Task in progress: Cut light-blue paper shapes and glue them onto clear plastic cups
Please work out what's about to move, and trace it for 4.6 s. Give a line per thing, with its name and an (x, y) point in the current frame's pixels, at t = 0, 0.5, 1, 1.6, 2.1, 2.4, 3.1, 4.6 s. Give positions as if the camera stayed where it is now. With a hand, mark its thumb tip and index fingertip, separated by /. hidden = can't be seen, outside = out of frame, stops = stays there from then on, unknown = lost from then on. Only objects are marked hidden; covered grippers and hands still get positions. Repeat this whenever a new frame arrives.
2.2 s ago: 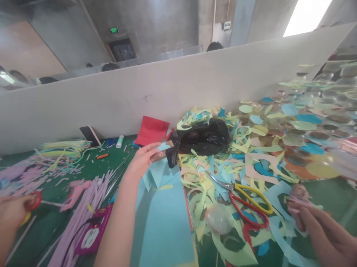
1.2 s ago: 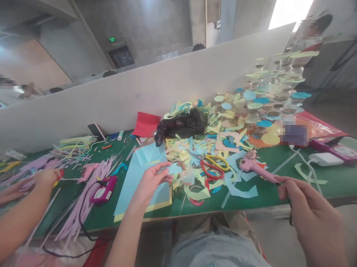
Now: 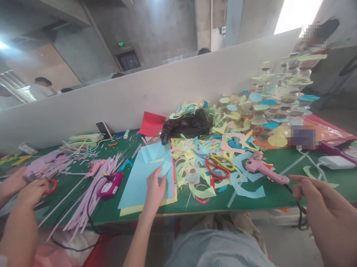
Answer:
light-blue paper piece: (165, 168) hidden hidden (176, 144) (183, 147) (186, 146) (194, 133) (185, 144)
left hand: (163, 175)/(163, 169) (154, 163)/(152, 158) (154, 148)/(151, 140) (171, 143)/(171, 144) (180, 149)/(184, 153) (182, 149)/(184, 148) (171, 165)/(167, 165) (181, 142)/(182, 145)
right hand: (304, 185)/(295, 187) (265, 163)/(257, 165) (199, 132)/(197, 135) (191, 146)/(185, 141) (191, 145)/(190, 145) (191, 143)/(192, 139) (200, 132)/(201, 138) (190, 141)/(189, 143)

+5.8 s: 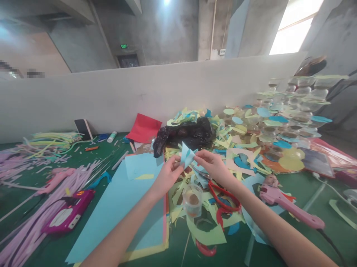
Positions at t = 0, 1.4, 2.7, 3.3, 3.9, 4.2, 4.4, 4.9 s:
light-blue paper piece: (187, 156) (186, 159) (191, 168) (186, 157) (190, 157) (189, 158) (192, 161) (193, 161)
left hand: (187, 163)/(187, 163) (187, 161)/(190, 167) (187, 163)/(188, 167) (184, 161)/(187, 162) (187, 162)/(189, 165) (188, 166)/(188, 167) (189, 168)/(189, 170) (189, 167)/(184, 176)

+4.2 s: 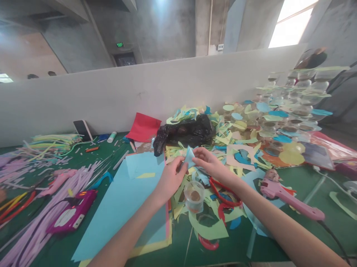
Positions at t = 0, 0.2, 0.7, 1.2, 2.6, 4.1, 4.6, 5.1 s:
left hand: (189, 163)/(189, 164) (190, 165)/(190, 168) (189, 164)/(185, 174) (190, 164)/(186, 174) (188, 160)/(184, 170) (185, 158)/(183, 168) (185, 159)/(182, 169) (191, 163)/(187, 165)
right hand: (191, 158)/(192, 156) (193, 154)/(194, 159) (195, 152)/(199, 160) (196, 152)/(201, 161) (190, 161)/(193, 163) (193, 157)/(195, 152) (192, 160)/(194, 166) (191, 161)/(195, 169)

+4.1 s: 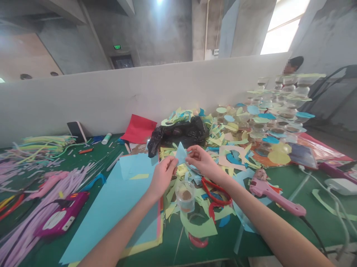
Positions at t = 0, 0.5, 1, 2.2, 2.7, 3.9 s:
light-blue paper piece: (181, 154) (181, 155) (180, 156) (188, 150) (184, 160) (179, 161)
left hand: (178, 159)/(175, 169) (177, 160)/(174, 170) (183, 164)/(180, 166) (177, 160)/(178, 157) (184, 167)/(183, 174) (176, 162)/(175, 164)
right hand: (185, 158)/(187, 153) (184, 160)/(187, 167) (183, 161)/(187, 170) (193, 150)/(198, 160) (185, 159)/(193, 166) (184, 161)/(188, 171)

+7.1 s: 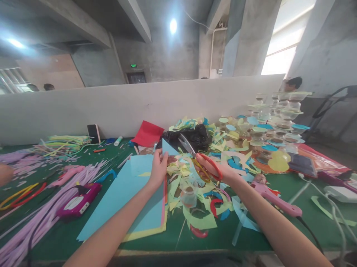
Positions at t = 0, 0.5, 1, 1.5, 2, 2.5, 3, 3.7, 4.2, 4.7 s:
left hand: (168, 151)/(166, 152) (167, 150)/(165, 153) (166, 151)/(165, 152) (165, 150)/(163, 153) (171, 152)/(169, 153) (173, 152)/(172, 155) (170, 151)/(168, 155) (176, 154)/(173, 158) stops

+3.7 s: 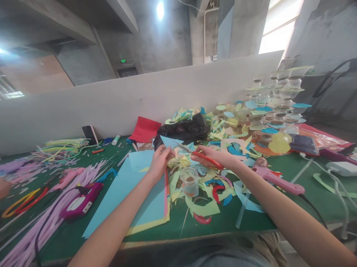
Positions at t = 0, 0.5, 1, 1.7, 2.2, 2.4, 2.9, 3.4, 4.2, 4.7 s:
light-blue paper piece: (170, 142) (171, 141) (170, 141) (175, 145) (171, 138) (162, 136) (172, 138) (166, 141) (167, 144) (170, 145)
left hand: (173, 146)/(170, 151) (171, 145)/(169, 151) (172, 146)/(169, 151) (169, 147)/(169, 147) (170, 147)/(168, 146) (167, 144)/(165, 147) (175, 149)/(173, 149) (177, 150)/(177, 150) (178, 153)/(178, 155) (179, 156)/(179, 157)

